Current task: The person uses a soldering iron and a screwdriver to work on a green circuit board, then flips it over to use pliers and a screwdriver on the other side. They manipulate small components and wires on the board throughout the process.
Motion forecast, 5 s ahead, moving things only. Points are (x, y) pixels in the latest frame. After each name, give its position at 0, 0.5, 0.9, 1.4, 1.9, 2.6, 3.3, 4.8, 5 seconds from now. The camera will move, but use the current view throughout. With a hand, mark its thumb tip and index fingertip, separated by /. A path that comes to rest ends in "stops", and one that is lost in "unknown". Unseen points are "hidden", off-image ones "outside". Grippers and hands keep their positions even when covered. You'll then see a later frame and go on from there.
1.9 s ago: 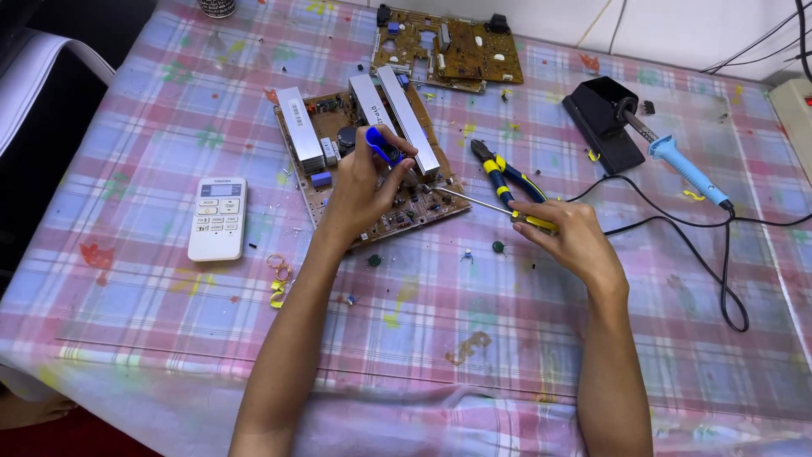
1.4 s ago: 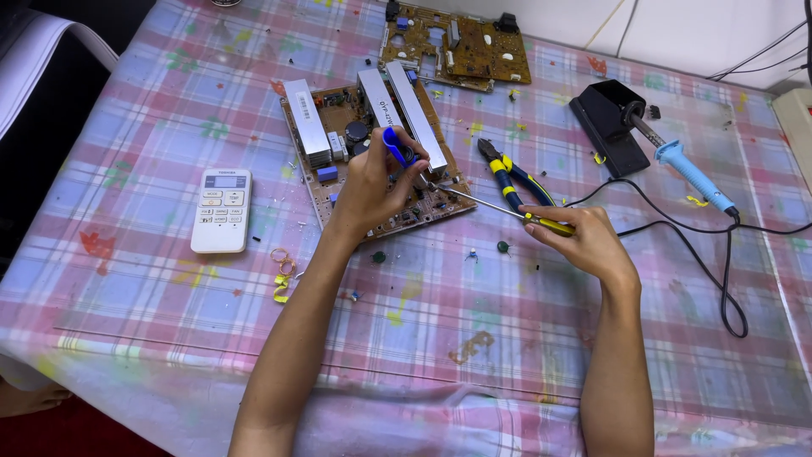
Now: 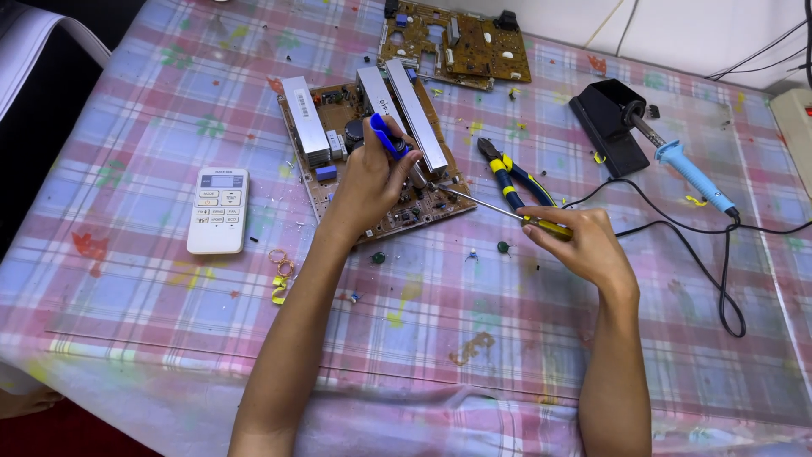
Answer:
yellow-handled screwdriver: (510, 213) (502, 216) (501, 220) (511, 219) (500, 219) stops
left hand: (416, 152)/(398, 136) (415, 150)/(396, 135) (409, 144)/(390, 129) (401, 143)/(380, 130) (406, 143)/(386, 130) (408, 144)/(388, 131) (409, 145)/(387, 132) stops
right hand: (530, 231)/(521, 215) (521, 232)/(513, 217) (520, 232)/(510, 221) (527, 232)/(516, 216) (516, 235)/(507, 220) (515, 234)/(506, 218) (511, 232)/(494, 223) (517, 232)/(502, 222) (515, 231)/(502, 221)

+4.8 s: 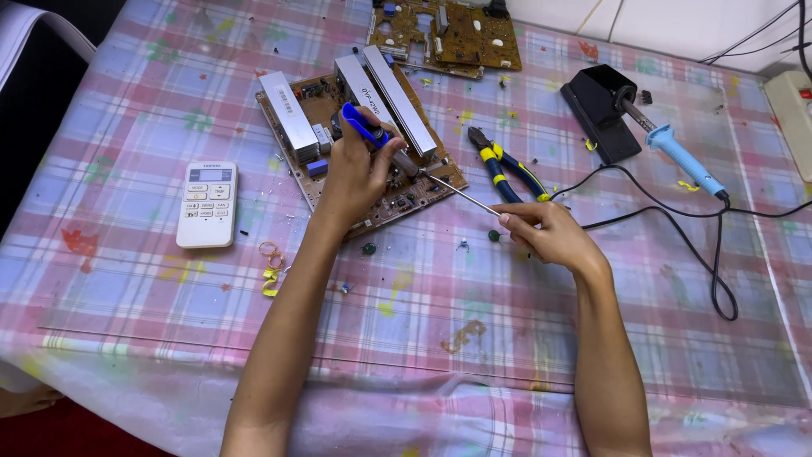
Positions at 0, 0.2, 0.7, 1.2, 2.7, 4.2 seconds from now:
yellow-handled screwdriver: (488, 209) (489, 210) (489, 203) (488, 208) (492, 207) (489, 189)
right hand: (506, 220)/(492, 211) (504, 219)/(491, 210) (506, 222)/(497, 208) (502, 217)/(491, 211) (507, 221)/(499, 211) (506, 198)/(497, 194)

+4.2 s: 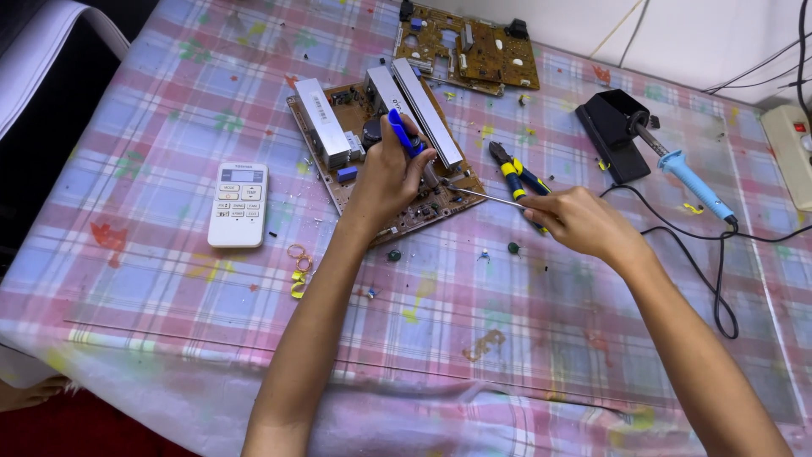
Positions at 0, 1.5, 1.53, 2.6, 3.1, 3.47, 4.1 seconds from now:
blue and silver desoldering pump: (412, 147) (372, 136) stops
yellow-handled screwdriver: (513, 202) (485, 234) (486, 234) (470, 264) (442, 297) (515, 244) (511, 247)
small dark green disc component: (393, 255) (393, 255) (393, 255) (407, 253) (501, 165) stops
left hand: (433, 151)/(414, 134) (395, 133)/(379, 125) stops
right hand: (530, 211)/(519, 206) (499, 246)/(491, 244) (502, 245)/(494, 244) (488, 271)/(482, 267) (459, 303)/(449, 296) (531, 255)/(525, 251) (529, 256)/(523, 250)

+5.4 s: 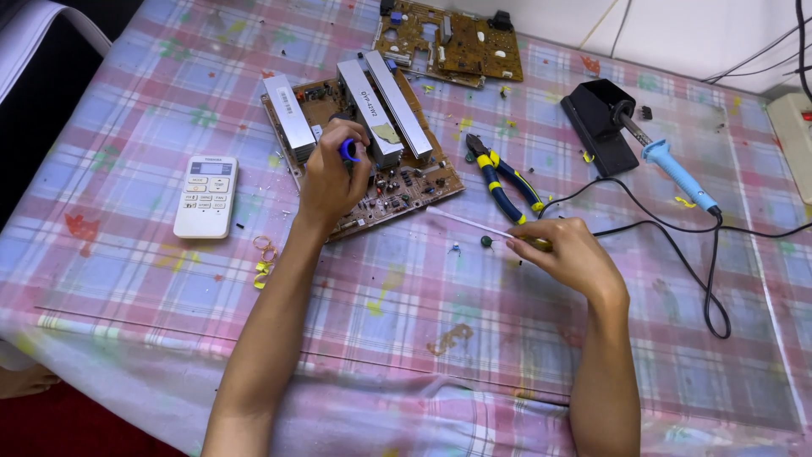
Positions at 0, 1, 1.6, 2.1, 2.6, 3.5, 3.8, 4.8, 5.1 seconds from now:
blue and silver desoldering pump: (350, 150) (350, 178) (408, 193) (394, 211) (353, 226) (363, 170) (353, 172) (370, 189) (348, 178)
yellow-handled screwdriver: (497, 231) (498, 200) (544, 175) (529, 194) stops
blue and yellow cutting pliers: (495, 168) (495, 168) (495, 168) (496, 169) (508, 170) (494, 189) (498, 185) (506, 187) (502, 178)
left hand: (362, 144)/(360, 142) (377, 156)/(363, 159) (435, 192)/(424, 186) (426, 206)/(431, 208) (390, 220)/(400, 221) (382, 183)/(359, 160) (376, 175)/(356, 151) (386, 187)/(370, 174) (370, 177)/(354, 169)
right hand: (514, 247)/(508, 242) (509, 223)/(504, 204) (542, 199)/(544, 183) (517, 205)/(524, 200) (536, 193)/(538, 198) (498, 216)/(518, 229) (521, 198)/(535, 212) (515, 203)/(518, 236) (523, 194)/(524, 215)

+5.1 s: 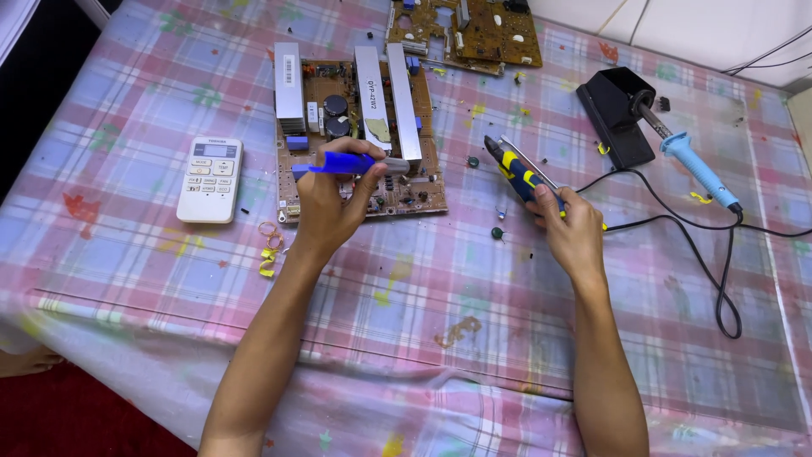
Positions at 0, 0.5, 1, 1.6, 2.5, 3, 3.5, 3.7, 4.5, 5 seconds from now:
blue and silver desoldering pump: (359, 164) (414, 211) (406, 206) (410, 229) (305, 194) (318, 190) (326, 190) (327, 189) (333, 190) (334, 192)
blue and yellow cutting pliers: (515, 168) (507, 123) (473, 145) (463, 227) (400, 143) (404, 164) (435, 172) (413, 177) (402, 176) (400, 175)
left hand: (382, 163)/(366, 155) (433, 200)/(431, 179) (414, 203)/(417, 170) (428, 229)/(434, 213) (330, 163)/(342, 180) (340, 163)/(348, 183) (346, 164)/(351, 182) stops
right hand: (538, 185)/(537, 206) (570, 196)/(543, 212) (492, 255)/(524, 186) (426, 271)/(435, 257) (432, 152)/(418, 91) (454, 175)/(459, 95) (479, 177)/(516, 110) (463, 185)/(506, 109) (442, 192)/(509, 119) (444, 186)/(505, 118)

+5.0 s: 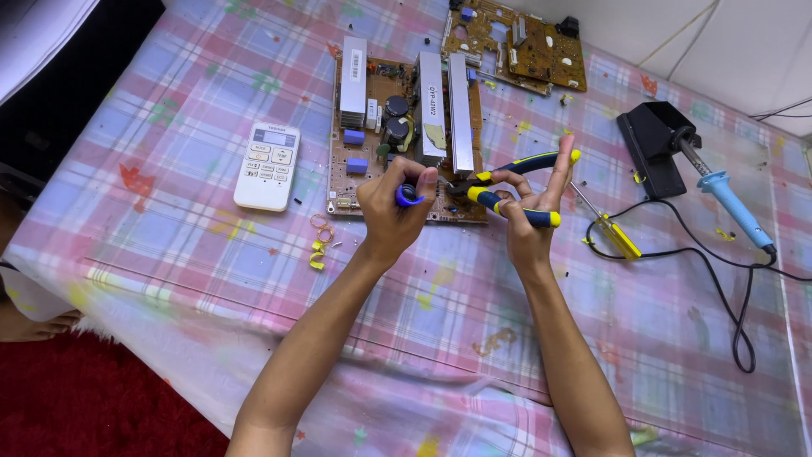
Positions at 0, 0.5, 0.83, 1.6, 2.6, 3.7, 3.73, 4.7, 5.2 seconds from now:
blue and silver desoldering pump: (409, 194) (411, 198) (421, 207) (428, 200) (432, 204) (429, 208) (429, 208) (414, 203) (414, 202)
blue and yellow cutting pliers: (491, 187) (495, 188) (498, 188) (499, 190) (496, 190) (469, 221) (470, 219) (500, 194) (493, 193)
left hand: (431, 170)/(426, 188) (440, 182)/(432, 199) (449, 190)/(438, 205) (453, 185)/(440, 201) (455, 187)/(441, 201) (453, 190)/(441, 203) (451, 190)/(440, 203) (441, 187)/(433, 200) (435, 182)/(429, 199)
right hand: (503, 199)/(574, 140) (516, 197)/(588, 146) (533, 191)/(576, 166) (535, 196)/(578, 171) (525, 196)/(578, 155) (470, 232)/(475, 220) (476, 229)/(489, 213) (532, 192)/(567, 181) (512, 209)/(566, 162)

